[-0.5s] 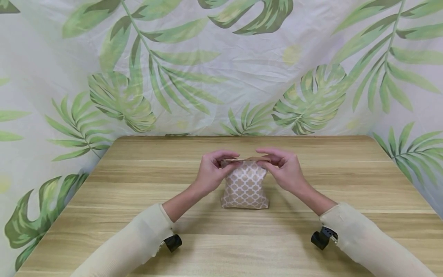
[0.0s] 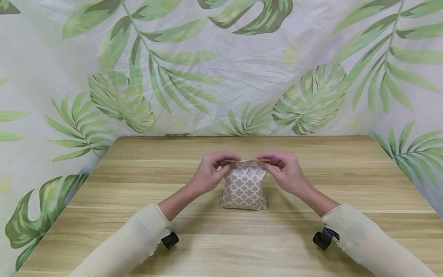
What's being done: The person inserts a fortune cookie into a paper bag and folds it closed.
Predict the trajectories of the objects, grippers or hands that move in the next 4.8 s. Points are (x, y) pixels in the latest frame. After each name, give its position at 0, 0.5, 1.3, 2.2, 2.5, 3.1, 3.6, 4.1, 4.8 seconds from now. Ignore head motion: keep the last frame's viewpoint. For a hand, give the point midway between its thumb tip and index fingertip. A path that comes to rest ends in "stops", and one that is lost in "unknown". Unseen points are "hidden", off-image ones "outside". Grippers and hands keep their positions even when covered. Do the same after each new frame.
left hand: (228, 162) (226, 166) (228, 167) (245, 166) (244, 165) (243, 164) (233, 162) (228, 160) (226, 160)

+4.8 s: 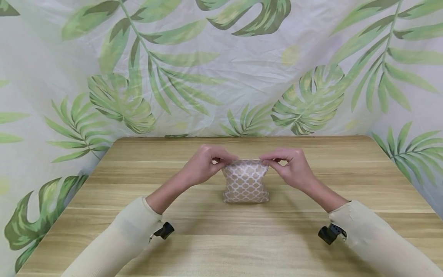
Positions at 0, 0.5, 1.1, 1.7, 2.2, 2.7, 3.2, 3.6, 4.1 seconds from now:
brown and white patterned paper bag: (245, 182) (245, 181) (244, 182) (245, 182) (245, 182) (248, 181) (247, 183) (245, 190) (246, 193)
left hand: (226, 161) (225, 159) (242, 160) (250, 159) (247, 160) (233, 159) (228, 157) (225, 163) (226, 168)

